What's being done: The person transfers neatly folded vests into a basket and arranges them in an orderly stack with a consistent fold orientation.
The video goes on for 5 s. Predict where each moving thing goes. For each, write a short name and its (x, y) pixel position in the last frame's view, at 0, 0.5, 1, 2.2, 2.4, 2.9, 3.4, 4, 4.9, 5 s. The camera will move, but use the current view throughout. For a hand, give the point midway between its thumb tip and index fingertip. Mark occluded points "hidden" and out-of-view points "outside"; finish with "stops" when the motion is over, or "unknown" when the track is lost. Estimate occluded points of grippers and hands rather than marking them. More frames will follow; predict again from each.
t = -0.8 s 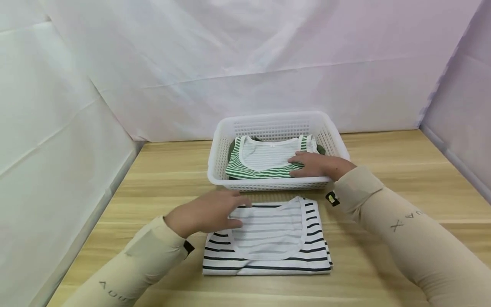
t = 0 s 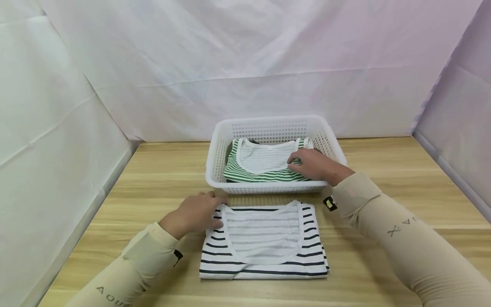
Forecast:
folded white vest with black stripes: (264, 242) (264, 242) (264, 242) (264, 242) (265, 242) (267, 251) (267, 242) (267, 244) (266, 227) (266, 221)
left hand: (224, 216) (224, 215) (224, 215) (223, 219) (222, 220) (218, 231) (220, 222) (225, 235) (223, 223) (222, 217)
right hand: (288, 166) (288, 167) (291, 152) (296, 220) (297, 222) (301, 231) (300, 222) (298, 231) (306, 214) (307, 207)

